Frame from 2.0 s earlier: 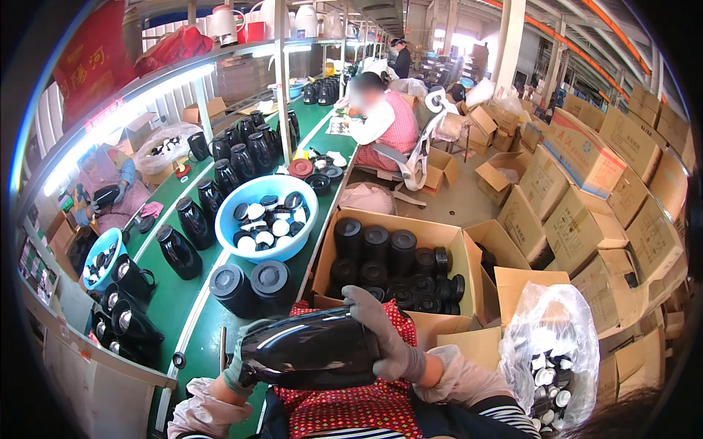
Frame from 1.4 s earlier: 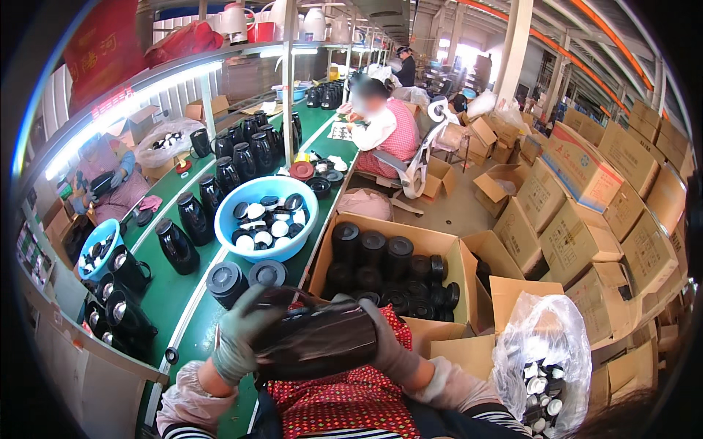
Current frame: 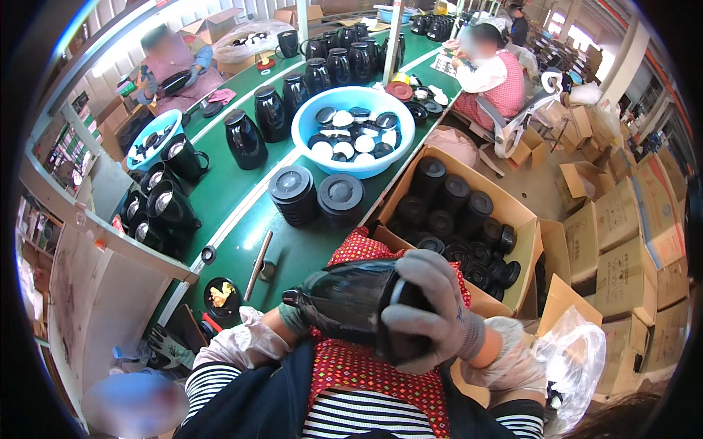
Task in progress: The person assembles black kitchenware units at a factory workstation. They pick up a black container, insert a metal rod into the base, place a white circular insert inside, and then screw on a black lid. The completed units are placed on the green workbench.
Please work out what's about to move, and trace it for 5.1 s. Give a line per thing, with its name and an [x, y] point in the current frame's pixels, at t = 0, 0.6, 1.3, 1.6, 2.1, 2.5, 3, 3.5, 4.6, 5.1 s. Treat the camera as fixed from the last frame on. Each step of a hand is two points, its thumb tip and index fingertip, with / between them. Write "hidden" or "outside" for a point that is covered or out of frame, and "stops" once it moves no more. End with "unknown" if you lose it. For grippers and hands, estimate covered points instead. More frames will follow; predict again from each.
glossy black thermos jug: [357, 305] [355, 270] [362, 263] [365, 264] [373, 267] [415, 293] [393, 295] [414, 235] [403, 242] [429, 259]
metal T-handle socket tool: [261, 267] [261, 267] [261, 267] [261, 267] [261, 267] [261, 267] [285, 254] [411, 186] [431, 209] [430, 210]
left hand: [373, 331]/[391, 279] [327, 253]/[326, 233] [346, 303]/[367, 270] [347, 306]/[365, 280] [372, 304]/[361, 228] [284, 288]/[266, 246] [276, 271]/[275, 253] [387, 233]/[400, 202] [466, 284]/[485, 253] [445, 234]/[455, 201]
right hand: [393, 361]/[381, 312] [407, 278]/[423, 242] [370, 300]/[372, 272] [369, 302]/[370, 280] [417, 273]/[402, 266] [430, 259]/[439, 257] [399, 259]/[396, 259] [401, 208]/[402, 193] [413, 230]/[404, 236] [418, 236]/[414, 226]

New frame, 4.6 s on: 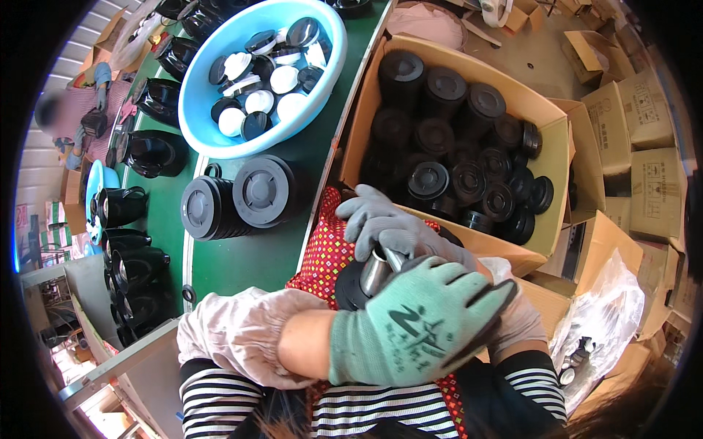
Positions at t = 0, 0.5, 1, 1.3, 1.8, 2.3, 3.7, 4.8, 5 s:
glossy black thermos jug: [360, 290] [408, 310] [378, 300] [387, 300] [411, 296] [369, 255] [390, 306] [394, 312] [421, 280]
metal T-handle socket tool: [384, 263] [385, 253] [385, 244] [385, 237] [412, 239] [390, 245] [395, 232] [257, 278] [252, 283]
left hand: [468, 349]/[507, 286] [418, 325]/[439, 220] [361, 245]/[371, 220] [373, 223]/[374, 188] [384, 300]/[411, 269] [478, 306]/[484, 263] [382, 256]/[393, 230] [263, 291]/[247, 279] [260, 291]/[235, 279]
right hand: [375, 254]/[368, 252] [388, 252]/[379, 232] [412, 278]/[400, 227] [418, 258]/[419, 247] [342, 245]/[323, 240] [369, 265]/[355, 250] [415, 286]/[408, 272] [440, 276]/[438, 246] [504, 243]/[481, 226]

